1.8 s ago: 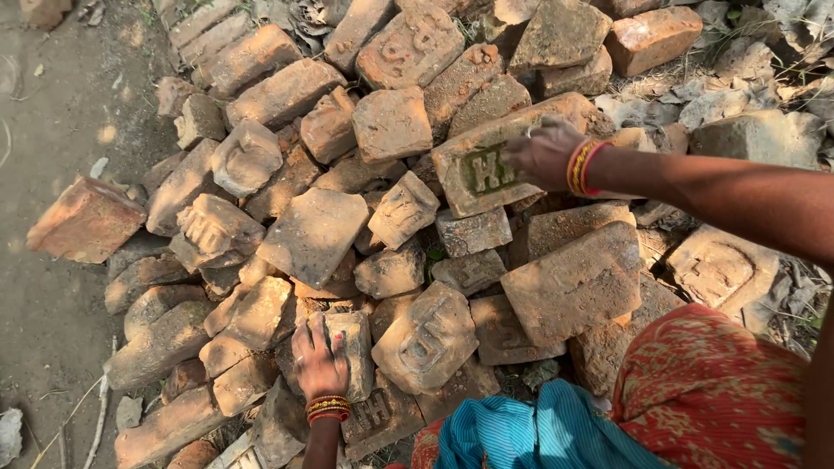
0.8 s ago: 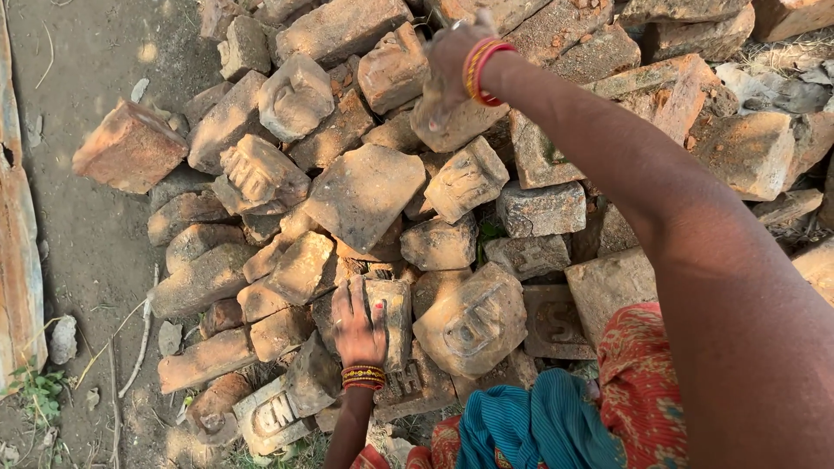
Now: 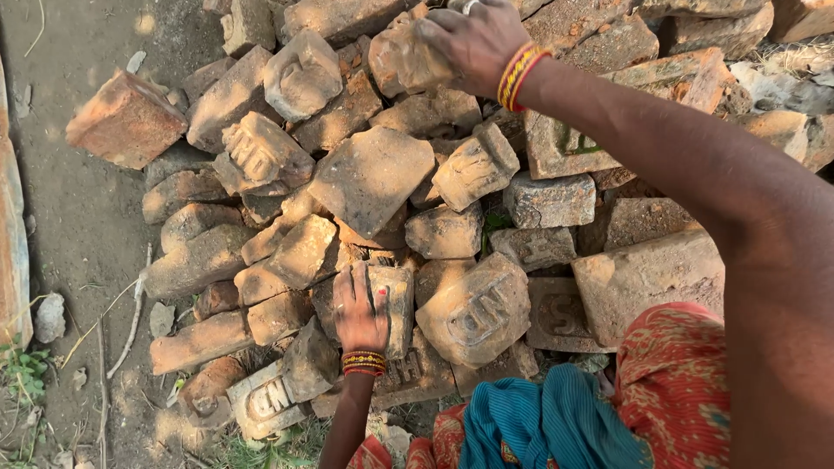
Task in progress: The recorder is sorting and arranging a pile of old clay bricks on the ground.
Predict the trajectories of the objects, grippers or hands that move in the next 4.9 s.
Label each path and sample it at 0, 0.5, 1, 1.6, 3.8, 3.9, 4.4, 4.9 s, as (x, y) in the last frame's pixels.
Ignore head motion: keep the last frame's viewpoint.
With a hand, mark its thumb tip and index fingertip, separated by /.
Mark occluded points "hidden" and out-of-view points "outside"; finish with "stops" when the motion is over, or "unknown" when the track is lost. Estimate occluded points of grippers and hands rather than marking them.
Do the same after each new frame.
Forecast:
squarish orange half brick: (410, 55) (439, 88) stops
large brick stamped PS: outside outside outside outside hidden outside (531, 28) (514, 2)
tapered grey-brown brick: (704, 5) (704, 5) outside outside outside stops
left hand: (379, 296)/(356, 264) (373, 291)/(350, 256) (377, 281)/(358, 250) (388, 272)/(367, 246) (392, 293)/(374, 266) (392, 292)/(373, 265) (387, 286)/(367, 261) (382, 289)/(363, 263)
right hand: (448, 98)/(428, 34) (506, 125)/(503, 105) outside outside unknown

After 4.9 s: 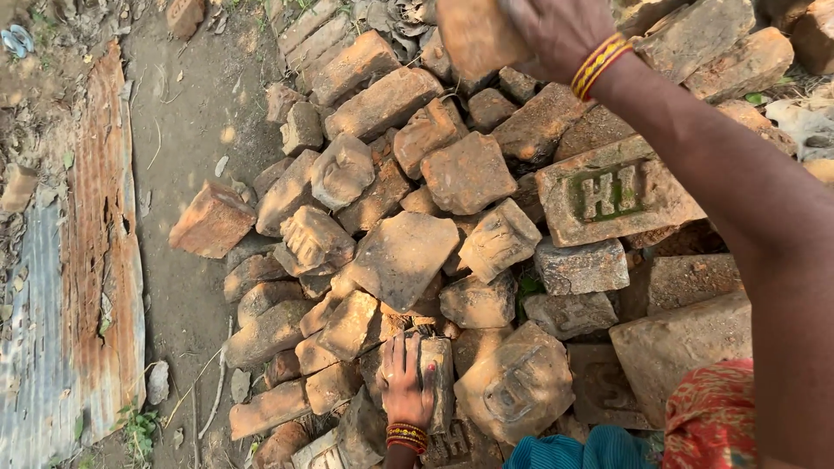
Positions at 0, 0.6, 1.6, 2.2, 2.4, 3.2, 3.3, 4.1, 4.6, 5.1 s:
squarish orange half brick: (468, 173) (468, 173) (444, 184) (471, 166) stops
large brick stamped PS: (535, 91) (511, 63) stops
tan half brick with raised letters: (315, 242) (315, 242) (315, 242) (315, 242) (315, 242) (305, 226) (310, 228) (241, 250) (298, 253) (311, 258)
left hand: (431, 363)/(412, 336) (432, 362)/(412, 335) (427, 355)/(411, 327) (422, 358)/(402, 322) (392, 328)/(357, 296) (329, 206)/(255, 220) (335, 208)/(260, 220) (276, 246)/(178, 252) (326, 234)/(290, 218) (368, 149)/(329, 137)

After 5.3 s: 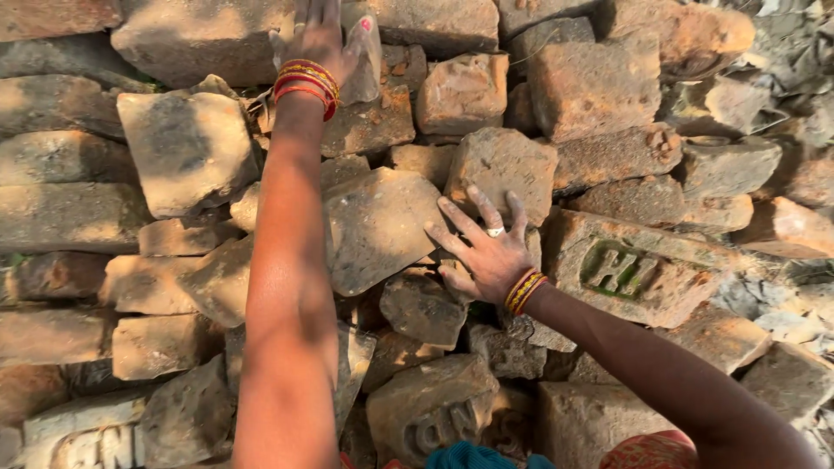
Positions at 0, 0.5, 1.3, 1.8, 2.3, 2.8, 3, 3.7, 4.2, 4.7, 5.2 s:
large brick stamped PS: (597, 85) (597, 85) (597, 85) (597, 85) (597, 85) (597, 85) (597, 85) (597, 85) (597, 85) (587, 106) (579, 126)
pale grey stamped half brick: (341, 59) (338, 82) (356, 136) (284, 90) (304, 135) stops
small orange broken brick: (463, 94) (463, 94) (463, 94) (463, 94) (463, 94) (479, 87) (473, 91) (442, 104) (433, 102) stops
left hand: (369, 36)/outside (352, 54)/(331, 31) (357, 183)/(342, 99) (310, 136)/(264, 82) (436, 140)/(447, 71) (459, 124)/(464, 54) (462, 128)/(455, 54) (430, 182)/(425, 126) (411, 228)/(401, 166) (407, 230)/(395, 170) (401, 233)/(392, 172)
right hand: (443, 271)/(430, 226) (443, 271)/(432, 227) (447, 270)/(435, 226) (443, 271)/(432, 226) (446, 266)/(435, 222) (449, 275)/(439, 231) (450, 275)/(439, 233) (429, 279)/(422, 234) (485, 192)/(495, 126) unknown

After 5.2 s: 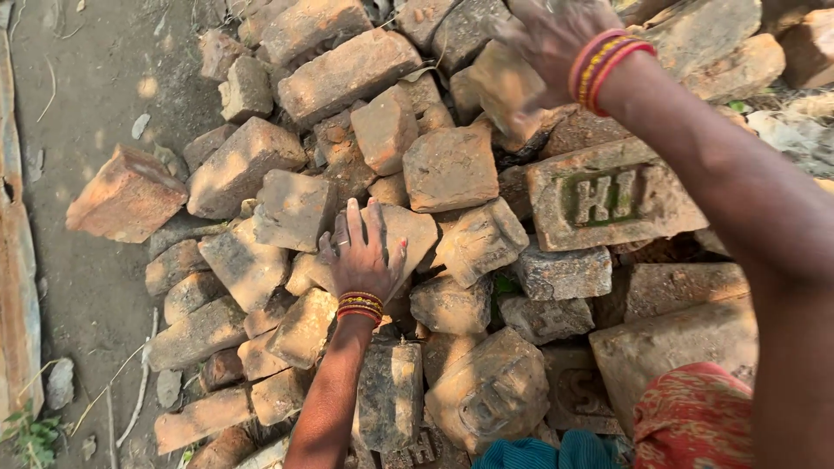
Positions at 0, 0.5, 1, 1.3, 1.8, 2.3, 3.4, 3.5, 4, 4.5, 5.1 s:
large brick stamped PS: (524, 78) (578, 101) (514, 40) (509, 64) hidden hidden hidden hidden hidden hidden hidden
dark grey brick chunk: (311, 423) (311, 423) (311, 423) (311, 423) (311, 423) (295, 403) (247, 430) (261, 419) (290, 414) stops
rough tan brick fragment: (304, 327) (304, 327) (304, 327) (304, 327) (304, 327) (304, 327) (304, 327) (304, 327) (304, 327) (317, 282) (286, 302)
left hand: (402, 244)/(372, 201) (396, 244)/(366, 202) (395, 246)/(365, 204) (392, 248)/(364, 206) (326, 338)/(320, 293) (311, 428)/(284, 372) (290, 416)/(225, 395) (310, 409)/(244, 394) (301, 368)/(257, 331) (326, 287)/(306, 264) (331, 327)/(288, 289)
right hand: (514, 110)/(503, 29) (581, 127)/(551, 87) (507, 97)/(512, 7) (518, 119)/(505, 62) (536, 228)/(518, 192) (502, 399)/(443, 358) (465, 394)/(432, 341) (464, 394)/(432, 343) (465, 396)/(432, 345) (476, 395)/(438, 346) (463, 392)/(430, 342)

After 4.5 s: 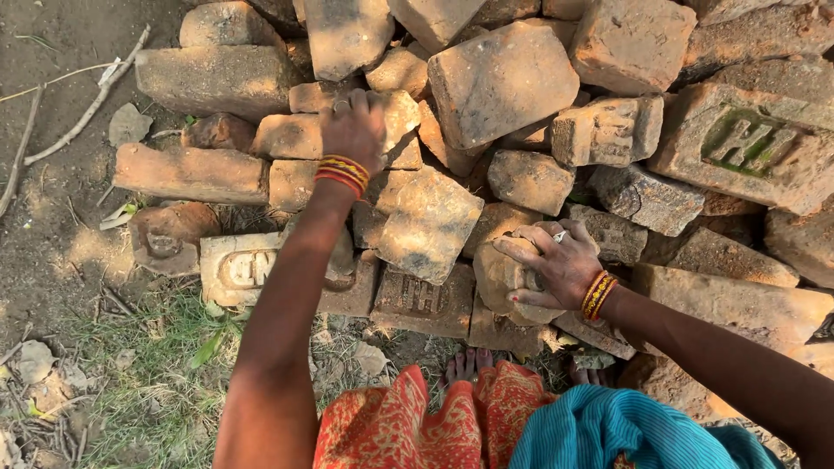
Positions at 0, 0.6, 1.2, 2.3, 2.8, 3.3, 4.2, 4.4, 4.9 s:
rough tan brick fragment: (387, 120) (371, 118) (371, 110) stops
grey-stained tan half brick: (429, 224) (429, 224) (435, 222) (453, 206) (447, 206) (446, 208) (447, 195) stops
broken brick stamped ND: (524, 271) (524, 271) (524, 271) (529, 247) (620, 224) (616, 202) stops
long brick with mossy HI stamp: (749, 146) (749, 146) (749, 146) (749, 146) (749, 146) (749, 146) (749, 146) (749, 146) (756, 109)
left hand: (374, 138)/(367, 99) (382, 177)/(361, 109) (462, 208)/(419, 150) (462, 205)/(457, 157) (463, 207)/(456, 154) (436, 213)/(458, 164) (463, 211)/(448, 154) (462, 197)/(446, 145) (467, 201)/(454, 147)
right hand: (515, 298)/(496, 240) (507, 291)/(491, 233) (500, 286)/(490, 230) (534, 308)/(487, 250) (614, 299)/(576, 219) outside (688, 64)/(709, 43) (684, 74)/(701, 39) (707, 101)/(739, 58)

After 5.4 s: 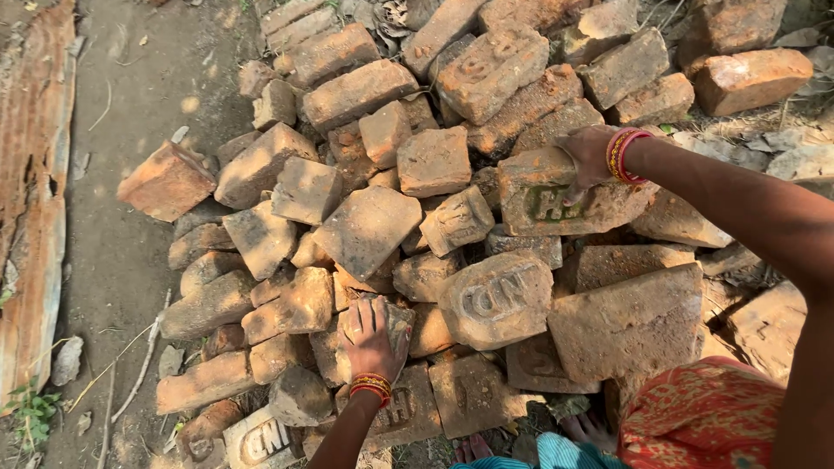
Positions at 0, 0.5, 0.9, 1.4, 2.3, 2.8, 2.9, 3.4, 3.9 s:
long brick with mossy HI stamp: (577, 190) (589, 118) (577, 144) (577, 168) (567, 153) (558, 163) (563, 164) (570, 150) (570, 150)
right hand: (570, 205)/(560, 146) (562, 163)/(553, 95) (614, 205)/(572, 176) (628, 194)/(650, 145) (536, 161)/(533, 116) (529, 167)/(521, 133) (532, 167)/(524, 126) (668, 210)/(683, 167) (646, 223)/(659, 180)

